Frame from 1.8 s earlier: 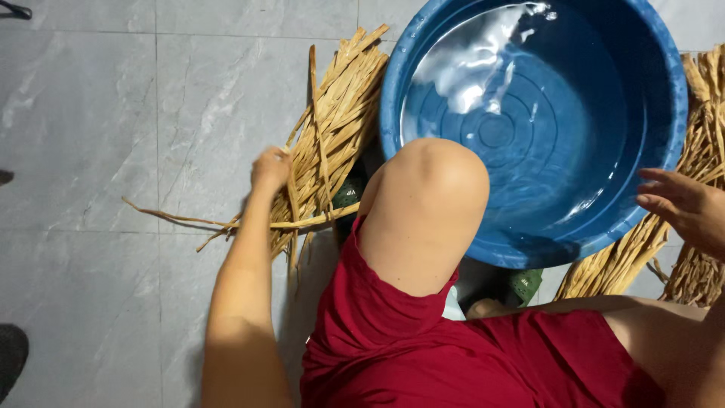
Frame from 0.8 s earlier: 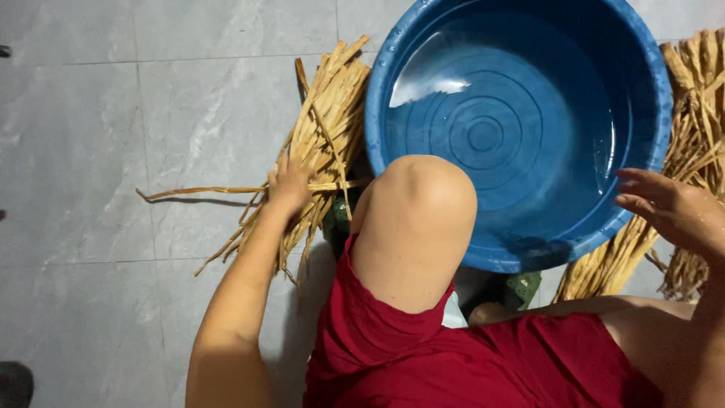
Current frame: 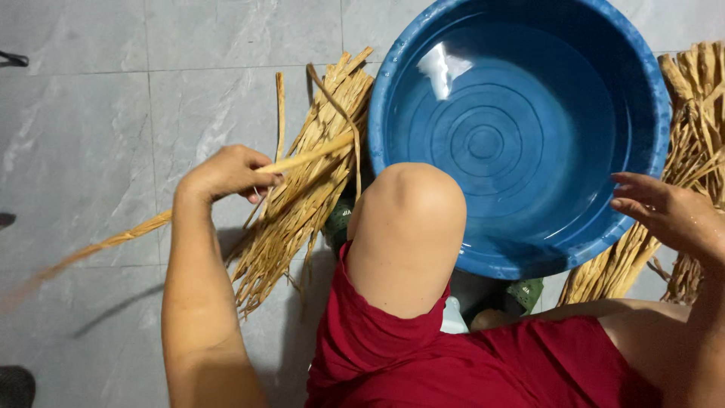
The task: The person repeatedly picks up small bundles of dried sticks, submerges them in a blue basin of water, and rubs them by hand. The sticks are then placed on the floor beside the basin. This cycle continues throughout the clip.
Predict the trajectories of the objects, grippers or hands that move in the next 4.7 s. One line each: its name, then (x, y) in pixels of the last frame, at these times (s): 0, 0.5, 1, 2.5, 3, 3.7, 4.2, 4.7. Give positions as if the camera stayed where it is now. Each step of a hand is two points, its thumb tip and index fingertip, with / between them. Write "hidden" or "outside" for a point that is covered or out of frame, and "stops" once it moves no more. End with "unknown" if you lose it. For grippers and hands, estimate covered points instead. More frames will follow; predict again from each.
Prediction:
small bundle of dried tan stalks: (244, 178) (218, 126) (307, 151) (487, 113) (501, 119) (500, 111) (492, 117) (514, 143)
left hand: (274, 181)/(275, 182) (240, 107)/(226, 112) (335, 142)/(291, 126) (507, 138)/(517, 121) (480, 161)/(481, 136) (490, 135)/(498, 164) (485, 132)/(499, 143) (492, 176)/(486, 171)
right hand: (616, 203)/(620, 177) (619, 216)/(623, 189) (610, 213)/(615, 186) (515, 189)/(575, 114) (482, 182)/(501, 169) (478, 157)/(479, 146) (475, 154)/(482, 144) (522, 168)/(504, 168)

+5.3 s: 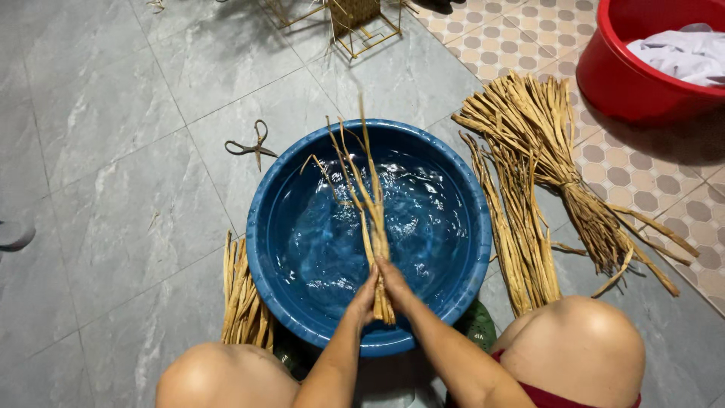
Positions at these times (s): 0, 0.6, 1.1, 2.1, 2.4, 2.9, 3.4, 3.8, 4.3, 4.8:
small bundle of dried tan stalks: (377, 238) (388, 240) (401, 238) (368, 232) (370, 229) (402, 243) (382, 235) (419, 279) (375, 247) (380, 259)
left hand: (377, 267)/(393, 274) (399, 270)/(402, 287) (392, 289)/(383, 279) (366, 239)/(383, 241) (383, 242)/(388, 232) (413, 270)/(410, 269) (380, 260)/(381, 267) (419, 308)/(402, 311) (382, 275)/(376, 276) (377, 271)/(373, 270)
right hand: (378, 251)/(368, 260) (374, 254)/(375, 250) (389, 236)/(386, 240) (371, 234)/(362, 233) (374, 231)/(378, 220) (397, 215)/(383, 219) (386, 215)/(375, 210) (421, 216)/(414, 219) (364, 232)/(358, 231) (429, 212)/(400, 223)

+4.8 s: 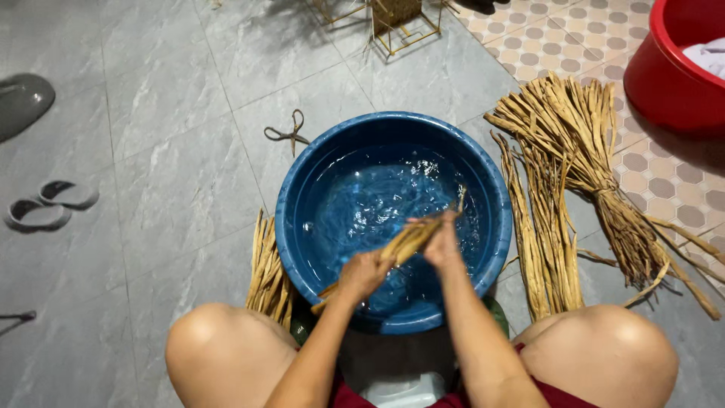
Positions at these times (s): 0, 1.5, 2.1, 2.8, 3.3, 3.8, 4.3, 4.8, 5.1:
small bundle of dried tan stalks: (399, 247) (397, 245) (369, 209) (364, 241) (379, 223) (364, 227) (351, 229) (352, 229) (366, 225)
left hand: (394, 256)/(391, 257) (400, 256)/(393, 260) (382, 209)/(383, 216) (393, 254)/(395, 268) (393, 237)/(408, 246) (385, 242)/(393, 245) (358, 236)/(380, 249) (360, 238)/(375, 239) (372, 239)/(391, 243)
right hand: (452, 206)/(423, 215) (409, 211)/(397, 209) (427, 214)/(406, 217) (407, 241)/(406, 251) (399, 244)/(400, 244) (394, 263)/(387, 258) (360, 263)/(366, 250) (358, 262)/(366, 241) (382, 257)/(379, 250)

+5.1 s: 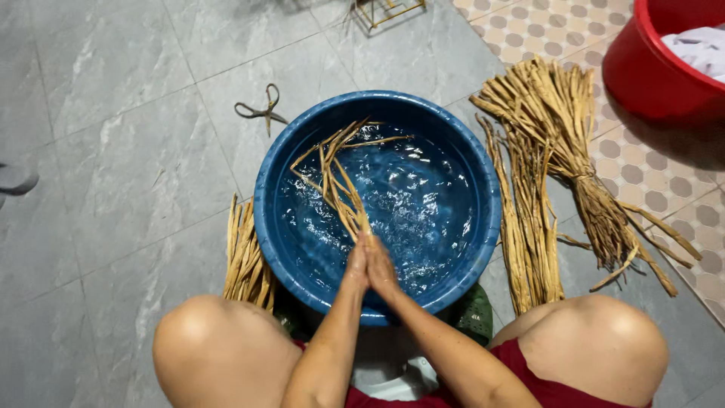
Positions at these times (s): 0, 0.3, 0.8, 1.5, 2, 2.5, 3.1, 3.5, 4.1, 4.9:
small bundle of dried tan stalks: (351, 211) (363, 217) (338, 212) (359, 210) (374, 215) (357, 212) (383, 221) (384, 217) (392, 230) (417, 256)
left hand: (358, 225)/(377, 229) (376, 230)/(392, 235) (350, 229)/(369, 231) (375, 227)/(394, 229) (398, 279)/(393, 268) (348, 205)/(379, 210) (398, 219)/(413, 231) (394, 219)/(395, 227) (402, 255)/(398, 265) (408, 276)/(399, 273)
right hand: (368, 244)/(364, 236) (384, 239)/(383, 242) (344, 251)/(354, 233) (376, 240)/(385, 225) (376, 236)/(379, 242) (364, 228)/(366, 216) (392, 220)/(399, 205) (377, 218)/(370, 217) (401, 204)/(383, 218) (452, 198)/(431, 199)

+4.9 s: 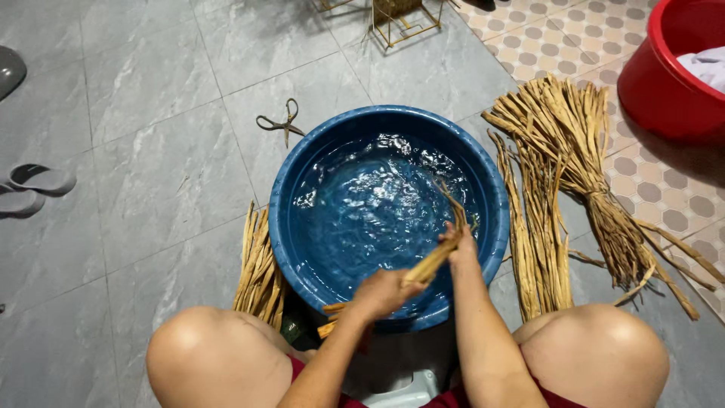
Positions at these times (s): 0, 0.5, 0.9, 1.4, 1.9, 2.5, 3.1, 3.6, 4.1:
small bundle of dried tan stalks: (426, 266) (408, 250) (393, 243) (421, 250) (374, 219) (369, 225) (368, 228) (367, 229) (366, 223)
left hand: (416, 284)/(408, 282) (417, 271)/(409, 283) (398, 252)/(396, 264) (411, 262)/(411, 263) (389, 259)/(364, 253) (386, 256)/(388, 260) (392, 258)/(387, 263) (391, 261)/(382, 259) (395, 247)/(401, 251)
right hand: (463, 210)/(442, 211) (409, 214)/(398, 216) (399, 223)/(390, 220) (477, 209)/(450, 208) (396, 265)/(398, 262) (389, 251)/(380, 252) (385, 258)/(386, 253) (379, 269)/(384, 261) (384, 256)/(377, 249)

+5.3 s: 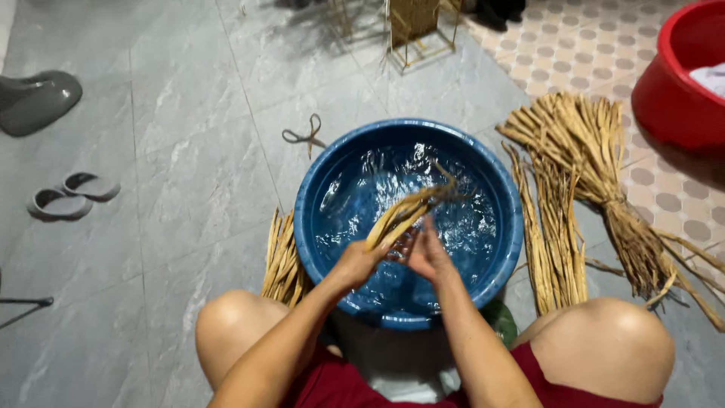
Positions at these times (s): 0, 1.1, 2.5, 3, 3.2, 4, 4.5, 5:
small bundle of dried tan stalks: (394, 221) (406, 249) (406, 227) (352, 224) (348, 220) (623, 241) (550, 259) (548, 220)
left hand: (387, 246)/(383, 259) (366, 264)/(368, 291) (379, 251)/(369, 240) (367, 219)/(366, 223) (357, 203)/(358, 208) (497, 188)/(508, 169) (381, 217)/(378, 204) (331, 179)/(332, 163)
right hand: (422, 218)/(402, 220) (493, 210)/(477, 213) (390, 252)/(385, 248) (357, 282)/(363, 277) (364, 287)/(367, 280) (612, 259)/(623, 240) (553, 332)/(572, 314) (555, 283)/(567, 275)

